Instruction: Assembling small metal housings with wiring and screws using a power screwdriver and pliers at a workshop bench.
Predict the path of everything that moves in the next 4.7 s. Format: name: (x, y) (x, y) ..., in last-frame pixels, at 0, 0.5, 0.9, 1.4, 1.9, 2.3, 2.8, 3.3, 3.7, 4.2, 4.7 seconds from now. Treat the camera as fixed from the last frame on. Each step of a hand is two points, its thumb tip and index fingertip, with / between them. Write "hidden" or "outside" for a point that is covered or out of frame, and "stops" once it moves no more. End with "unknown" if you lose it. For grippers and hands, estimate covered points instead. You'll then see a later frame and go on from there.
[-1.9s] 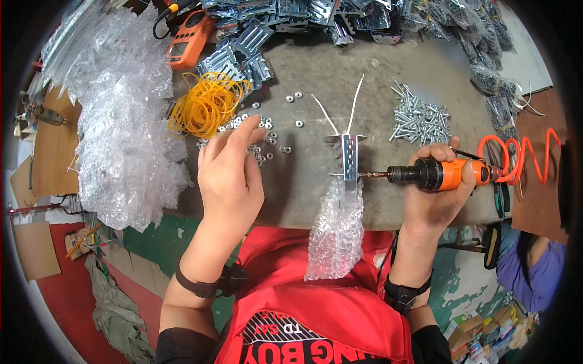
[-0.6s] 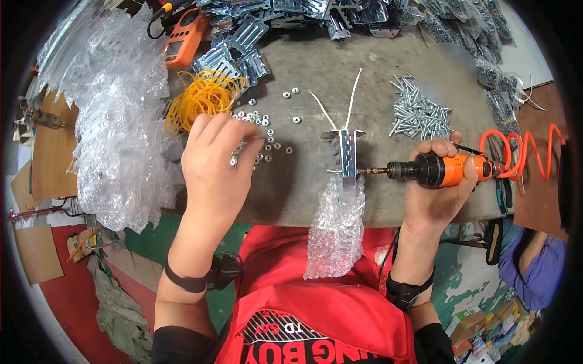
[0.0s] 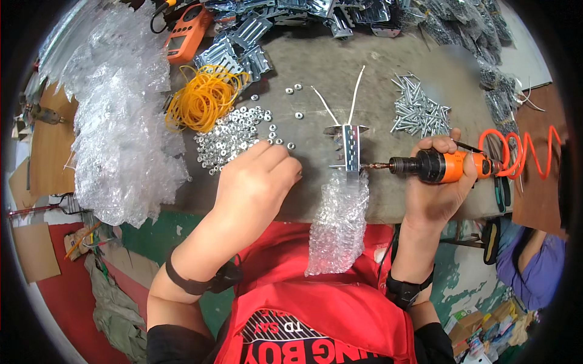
wired metal housing in bubble wrap: (345, 189) (331, 189) (309, 189) (316, 189) (327, 191) (347, 191) (348, 190) (341, 190) (334, 194) stops
small silver nut: hidden hidden hidden hidden hidden (340, 172) (344, 176) (332, 169) (322, 173) stops
left hand: (289, 177)/(290, 172) (305, 167)/(307, 160) (284, 158)/(281, 151) (297, 164)/(292, 153) (304, 174)/(303, 163) (334, 179)/(333, 166) (340, 183)/(335, 174) (349, 194)/(326, 162) (343, 231)/(316, 166) (344, 237)/(317, 161) (347, 231)/(321, 153)
right hand: (472, 159)/(457, 133) (458, 159)/(448, 140) (445, 151)/(433, 135) (446, 152)/(433, 133) (458, 160)/(447, 141) (473, 168)/(459, 145) (476, 169)/(463, 147) (475, 166)/(460, 135) (478, 162)/(462, 136) (466, 160)/(453, 139) (461, 148)/(449, 135)

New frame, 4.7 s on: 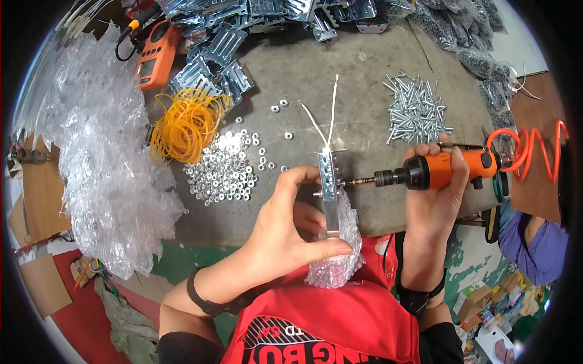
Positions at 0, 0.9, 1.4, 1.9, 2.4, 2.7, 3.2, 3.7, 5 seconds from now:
wired metal housing in bubble wrap: (334, 213) (346, 221) (347, 223) (347, 223) (348, 223) (347, 223) (345, 224) (344, 225) (331, 225)
left hand: (348, 251)/(314, 174) (285, 185)/(289, 177) (325, 209)/(318, 203) (317, 211)/(313, 203) (320, 215)/(317, 203) (320, 215)/(318, 204) (319, 213)/(319, 202) (315, 215)/(315, 204) (309, 211)/(305, 205)
right hand: (458, 152)/(445, 137) (461, 154)/(444, 138) (465, 155)/(447, 137) (462, 156)/(445, 138) (461, 160)/(444, 140) (461, 160)/(444, 140) (459, 160)/(443, 142) (461, 160)/(443, 141) (457, 158)/(435, 143)

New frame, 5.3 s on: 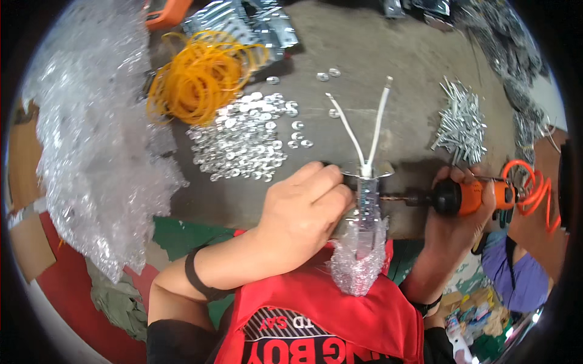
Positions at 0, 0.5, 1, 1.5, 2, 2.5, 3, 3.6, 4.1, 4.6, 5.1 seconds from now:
orange power screwdriver: (465, 197) (463, 201) (456, 186) (502, 155) stops
wired metal housing in bubble wrap: (363, 226) (356, 225) (338, 227) (374, 227) (386, 231) (381, 227) (387, 196) (326, 209) (314, 209) (321, 208) (325, 211)
blue-green handled pliers: (503, 217) (503, 217) (503, 217) (503, 217) (503, 217) (503, 217) (503, 217) (503, 190) (502, 243) (434, 228) (420, 238)
left hand: (339, 207)/(343, 200) (329, 215)/(338, 204) (317, 204)/(331, 191) (339, 230)/(354, 164) (373, 217)/(391, 183) (373, 238)/(399, 167) (346, 228)/(395, 182) (291, 220)/(345, 177) (322, 220)/(332, 196) (333, 222)/(335, 197) (341, 226)/(335, 201)
right hand: (492, 188)/(476, 167) (491, 189)/(474, 168) (481, 173)/(462, 150) (496, 170)/(502, 139) (427, 231)/(432, 215) (418, 225)/(411, 211) (381, 226)/(380, 206) (500, 214)/(515, 189) (496, 247)/(513, 226) (432, 247)/(445, 218) (412, 256)/(431, 223)

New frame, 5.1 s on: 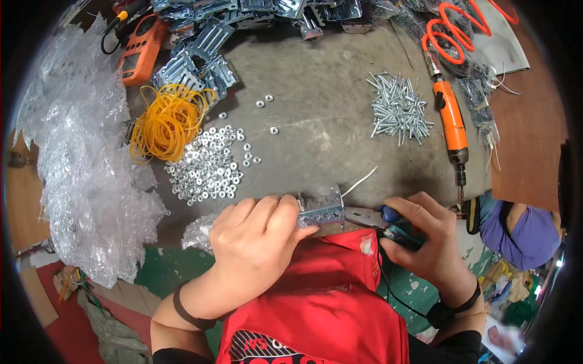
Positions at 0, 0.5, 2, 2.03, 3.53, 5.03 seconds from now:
orange power screwdriver: (451, 121) (451, 121) (451, 121) (451, 121) (479, 124) (433, 239)
wired metal housing in bubble wrap: (284, 216) (282, 191) (286, 211) (285, 212) (301, 200) (314, 196)
blue-green handled pliers: (387, 223) (373, 211) (427, 203) (446, 198) hidden hidden
left hand: (304, 228)/(289, 204) (299, 206)/(284, 198) (288, 217)/(287, 199) (281, 218)/(283, 201) (304, 206)/(295, 160) (313, 194)/(306, 157)
right hand: (385, 242)/(390, 204) (367, 232)/(380, 198) (417, 220)/(424, 186) (440, 218)/(450, 181) (482, 140)/(474, 111) (451, 277)/(461, 174)

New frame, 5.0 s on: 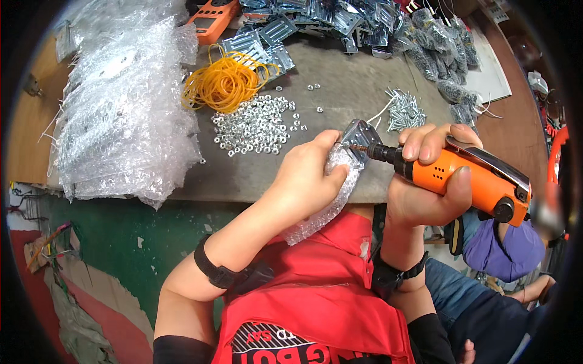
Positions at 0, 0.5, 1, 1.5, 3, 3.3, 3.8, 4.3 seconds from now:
orange power screwdriver: (446, 175) (452, 174) (452, 177) (446, 178) (457, 204) (456, 200) (480, 210) (448, 148)
wired metal housing in bubble wrap: (341, 171) (343, 169) (345, 168) (343, 166) (341, 172) (338, 171) (336, 174) (377, 170)
left hand: (340, 168)/(337, 139) (343, 170)/(339, 141) (346, 171)/(338, 141) (346, 171)/(338, 143) (341, 173)/(337, 143) (337, 174)/(336, 145) (338, 175)/(337, 144) (351, 190)/(379, 154)
right hand: (468, 176)/(457, 121) (462, 174)/(455, 123) (457, 173)/(444, 137) (456, 184)/(438, 143) (464, 212)/(457, 168) (463, 220)/(447, 180) (486, 214)/(475, 166) (443, 162)/(458, 147)

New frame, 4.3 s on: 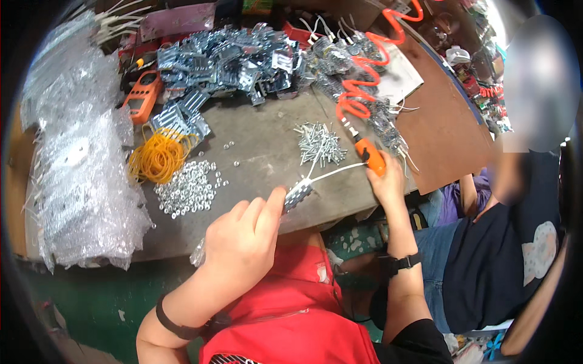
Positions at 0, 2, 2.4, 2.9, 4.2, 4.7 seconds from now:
orange power screwdriver: (371, 157) (356, 165) (378, 164) stops
wired metal housing in bubble wrap: (284, 203) hidden (236, 219) hidden hidden hidden
left hand: (270, 225)/(279, 190) (256, 217)/(282, 195) (281, 212)/(299, 186) (179, 318)/(180, 313) (260, 217)/(281, 193) (262, 217)/(283, 194)
right hand: (370, 170)/(381, 151) (351, 178)/(363, 171) (273, 177)/(265, 107) (103, 245)/(81, 209) (338, 209)/(340, 202) (338, 212)/(339, 201)

